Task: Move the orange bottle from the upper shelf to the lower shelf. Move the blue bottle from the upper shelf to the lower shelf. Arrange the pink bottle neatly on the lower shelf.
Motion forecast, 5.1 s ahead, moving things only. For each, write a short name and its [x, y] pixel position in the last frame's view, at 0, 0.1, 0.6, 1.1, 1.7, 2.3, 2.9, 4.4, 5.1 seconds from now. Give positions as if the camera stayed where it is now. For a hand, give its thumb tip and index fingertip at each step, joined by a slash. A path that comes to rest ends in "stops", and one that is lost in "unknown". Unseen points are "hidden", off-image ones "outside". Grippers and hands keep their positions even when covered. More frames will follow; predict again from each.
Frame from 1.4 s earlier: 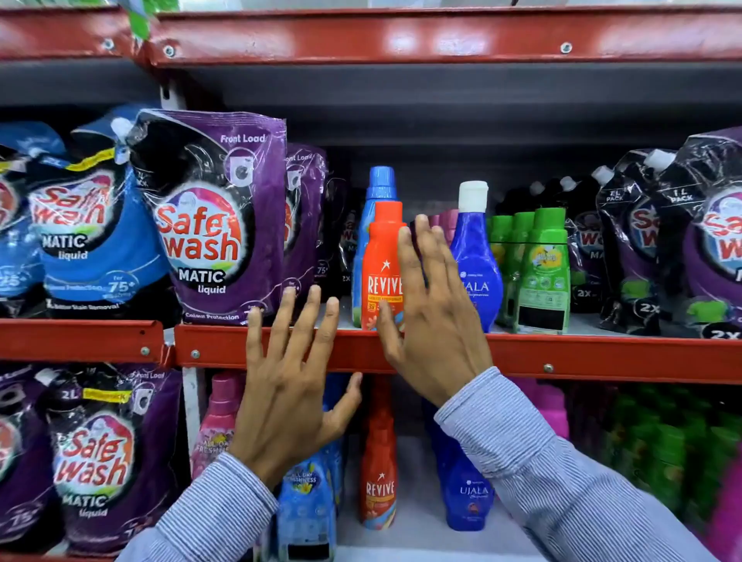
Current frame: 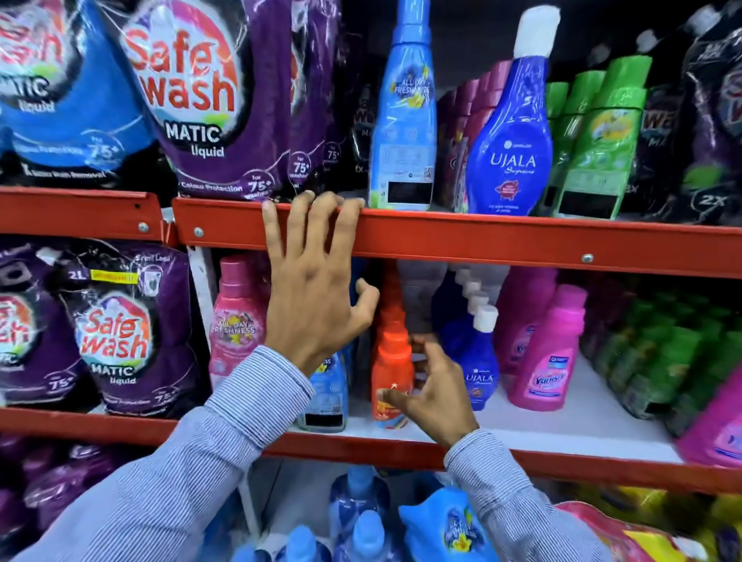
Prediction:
blue Ujala bottle with white cap: [514, 130] [514, 130] [514, 130] [514, 130] [541, 106] [530, 346] [476, 387] stops
pink Vanish bottle: [720, 426] [720, 426] [720, 426] [720, 426] [720, 426] [720, 426] [720, 426] [706, 381] [579, 374]
left hand: [364, 282]/[347, 201] [363, 285]/[347, 202] [362, 287]/[348, 203] [417, 288]/[403, 192] [441, 283]/[437, 198] [443, 279]/[434, 195] [437, 271]/[432, 193] [544, 505]/[528, 447] [536, 498]/[529, 440]
right hand: [379, 397]/[400, 343] [376, 401]/[395, 347] [397, 361]/[419, 312] [477, 187]/[531, 92] [492, 149]/[595, 22] [494, 370]/[556, 305] [447, 410]/[486, 359] [646, 416]/[736, 393] [541, 410]/[608, 382]

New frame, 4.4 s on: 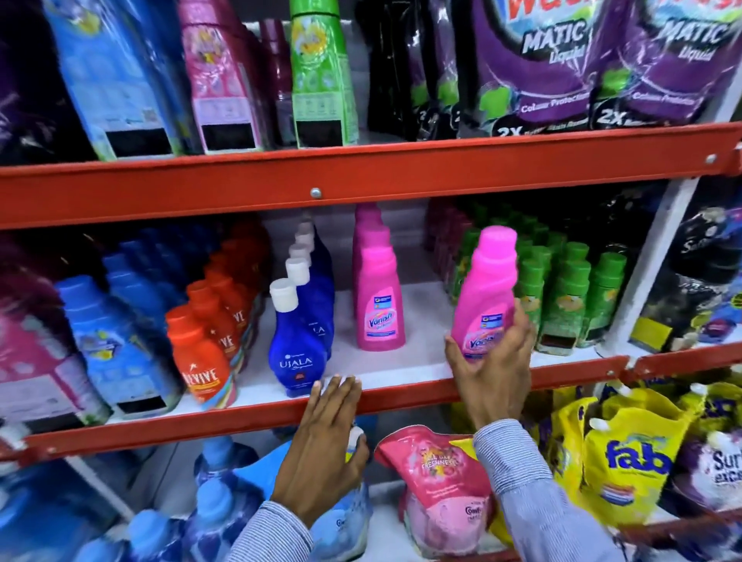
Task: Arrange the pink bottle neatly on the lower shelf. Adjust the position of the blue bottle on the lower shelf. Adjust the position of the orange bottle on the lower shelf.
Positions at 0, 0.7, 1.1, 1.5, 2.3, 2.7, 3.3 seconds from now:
pink Vanish bottle: [486, 297] [388, 311] stops
left hand: [361, 438]/[356, 388] [353, 434]/[350, 382] [272, 390]/[266, 358] [280, 380]/[276, 350] [286, 377]/[281, 351] [226, 392]/[227, 375] [195, 390]/[184, 359]
right hand: [449, 339]/[517, 303] [357, 351]/[418, 313] [325, 360]/[322, 337] [325, 367]/[319, 343] [330, 368]/[326, 345] [322, 363]/[319, 350] [228, 388]/[224, 365]

